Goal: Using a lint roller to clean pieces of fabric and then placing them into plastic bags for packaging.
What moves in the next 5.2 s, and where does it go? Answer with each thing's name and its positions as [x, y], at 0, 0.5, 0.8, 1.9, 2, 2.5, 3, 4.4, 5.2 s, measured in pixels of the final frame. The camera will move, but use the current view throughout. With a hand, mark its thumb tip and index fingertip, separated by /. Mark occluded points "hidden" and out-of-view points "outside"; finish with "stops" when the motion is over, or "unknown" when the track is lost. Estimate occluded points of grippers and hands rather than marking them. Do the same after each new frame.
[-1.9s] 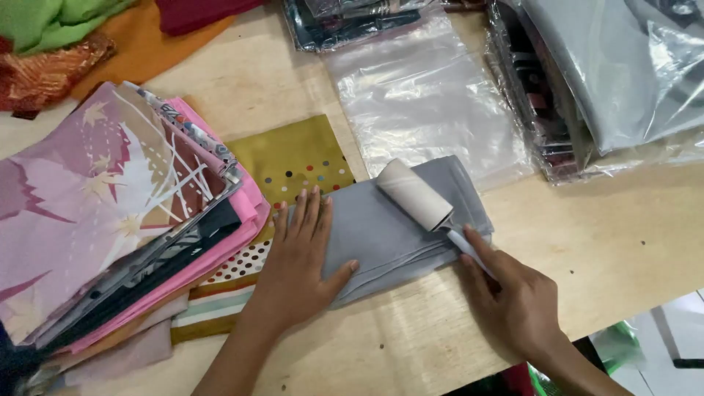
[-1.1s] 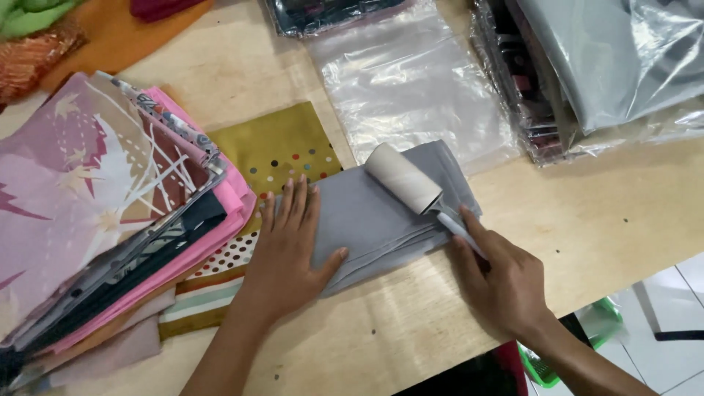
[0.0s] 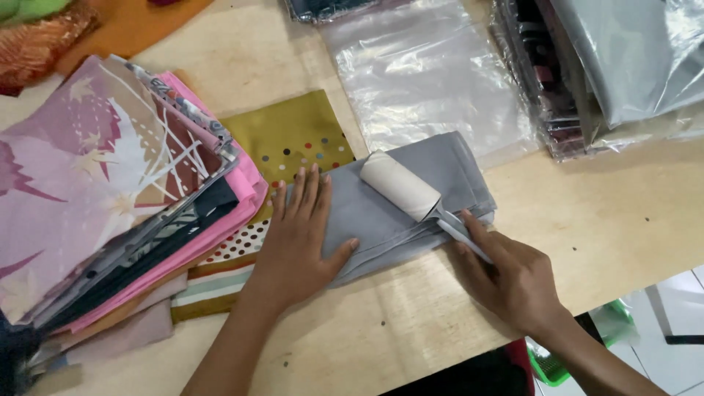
white lint roller with grey handle: [414, 196] [453, 171] [453, 167] [453, 183] [408, 203] [472, 156] [464, 166] [405, 205] [466, 201]
right hand: [458, 251]/[466, 214] [491, 240]/[496, 208] [487, 232]/[492, 202] [494, 247]/[502, 211] [457, 258]/[455, 220] [504, 231]/[514, 198] [496, 233]/[503, 199] [460, 258]/[458, 222] [525, 230]/[527, 205]

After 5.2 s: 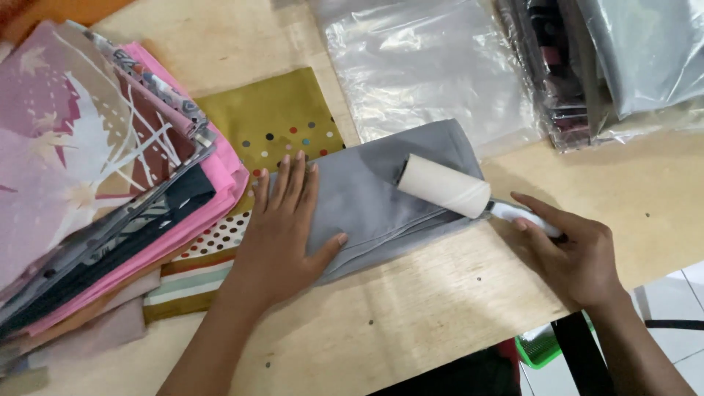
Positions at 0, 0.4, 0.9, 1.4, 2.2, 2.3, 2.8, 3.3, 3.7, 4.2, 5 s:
white lint roller with grey handle: [462, 191] [541, 132] [507, 143] [520, 143] [470, 182] [452, 191] [455, 186] [459, 186] [482, 165] [472, 172] [473, 162]
left hand: [345, 235]/[316, 166] [347, 234]/[316, 165] [346, 236]/[315, 167] [357, 252]/[311, 167] stops
right hand: [523, 224]/[526, 198] [573, 205]/[577, 189] [562, 203]/[567, 192] [572, 208]/[582, 201] [520, 236]/[544, 265] [510, 233]/[545, 261] [508, 228]/[544, 259] [511, 232]/[541, 258] [533, 221]/[552, 253] [527, 229]/[553, 258] [530, 210]/[555, 250]

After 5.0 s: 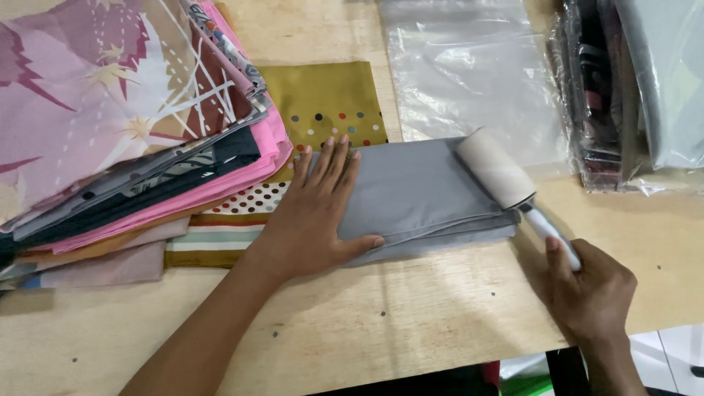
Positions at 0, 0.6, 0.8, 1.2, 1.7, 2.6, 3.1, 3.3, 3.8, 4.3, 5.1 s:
white lint roller with grey handle: [507, 183] [544, 168] [525, 182] [540, 168] [519, 172] [506, 184] [504, 190] [493, 189] [478, 201] [475, 207] [458, 237]
left hand: [385, 238]/[358, 151] [385, 238]/[358, 151] [385, 239]/[358, 152] [385, 238]/[358, 150] [385, 238]/[358, 151] [385, 238]/[358, 151] [385, 238]/[358, 151] [386, 238]/[359, 151] [385, 238]/[358, 151] [385, 238]/[358, 149] [494, 389]/[498, 352]
right hand: [555, 239]/[572, 281] [581, 233]/[588, 284] [567, 253]/[573, 291] [580, 236]/[576, 277] [567, 237]/[576, 279] [555, 247]/[570, 285] [550, 254]/[566, 286] [548, 243]/[564, 279] [541, 253]/[555, 278] [540, 257]/[544, 274] [503, 356]/[467, 351]

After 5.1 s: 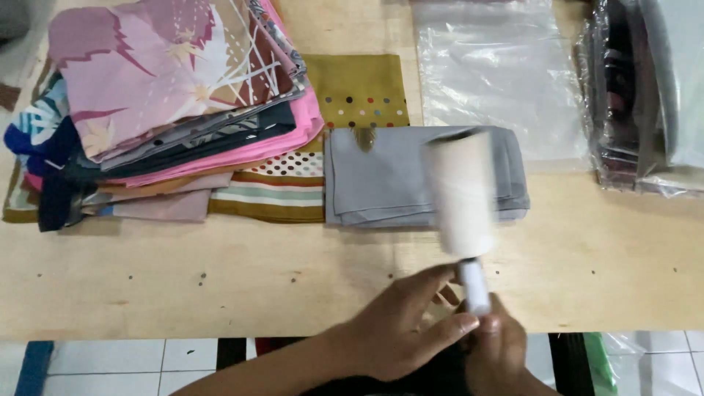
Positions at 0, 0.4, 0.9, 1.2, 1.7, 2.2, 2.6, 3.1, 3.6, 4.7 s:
white lint roller with grey handle: [465, 215] [371, 195] [272, 167] [375, 165] [376, 175] [395, 165] [504, 116] [394, 116] [411, 115] [409, 114]
left hand: [474, 317]/[484, 294] [361, 257]/[352, 253] [282, 218]/[259, 228] [367, 216]/[346, 216] [366, 226]/[347, 232] [404, 246]/[401, 226] [447, 210]/[435, 186] [362, 159]/[321, 111] stops
right hand: [495, 320]/[464, 323] [473, 165]/[477, 140] [457, 147]/[450, 125] [444, 160]/[435, 137] [447, 160]/[434, 139] [446, 212]/[427, 187] [481, 163]/[456, 167] [426, 142]/[426, 113] [445, 114]/[442, 102] [446, 105]/[439, 95]

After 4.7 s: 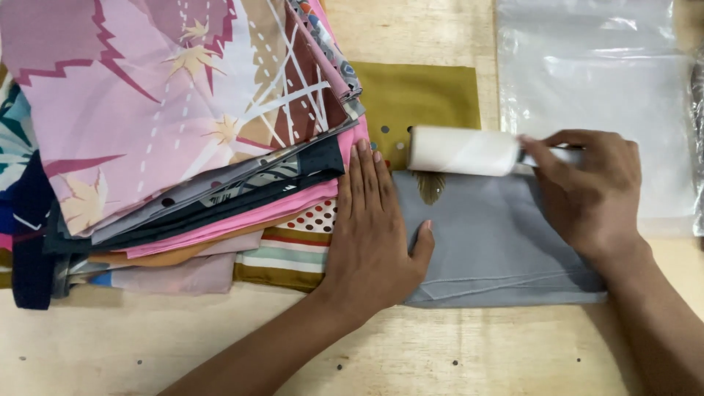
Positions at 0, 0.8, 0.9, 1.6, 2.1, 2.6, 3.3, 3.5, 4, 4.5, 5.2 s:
white lint roller with grey handle: [484, 153] [489, 111] [477, 150] [495, 97] [476, 135] [465, 147] [468, 110] [496, 85] [462, 131] [467, 124] [483, 112]
right hand: [537, 146]/[533, 137] [525, 153]/[539, 131] [521, 172]/[535, 143] [539, 143]/[548, 125] [535, 155]/[540, 131] [523, 165]/[526, 143] [529, 145]/[545, 134] [563, 141]/[577, 127] [546, 165]/[544, 139] [535, 165]/[540, 127] [556, 158]/[550, 135]

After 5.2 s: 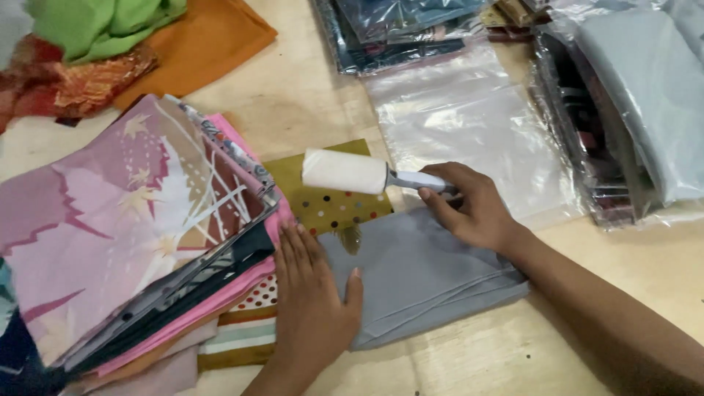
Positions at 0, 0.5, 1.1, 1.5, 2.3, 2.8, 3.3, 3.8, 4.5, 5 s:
white lint roller with grey handle: [362, 174] [368, 157] [474, 121] [450, 273] [517, 231] [522, 230] [492, 247] [462, 182] [373, 180] [373, 180]
folded grey fabric: [412, 274] [412, 274] [412, 274] [412, 274] [412, 274] [412, 274] [412, 274] [412, 274] [412, 274] [430, 267]
left hand: [357, 271]/[299, 226] [356, 269]/[298, 226] [369, 293]/[337, 237] [379, 296]/[338, 235] [388, 298]/[340, 243] [387, 300]/[340, 237] [387, 299]/[340, 237] [339, 283]/[336, 244] [345, 249]/[335, 236] [347, 258]/[350, 239]
right hand: [424, 192]/[419, 175] [427, 183]/[427, 175] [521, 181]/[524, 202] [501, 329]/[507, 297] [558, 297]/[561, 281] [559, 295]/[561, 280] [539, 304]/[542, 289] [525, 228]/[522, 209] [485, 203]/[469, 189] [497, 227]/[490, 221]

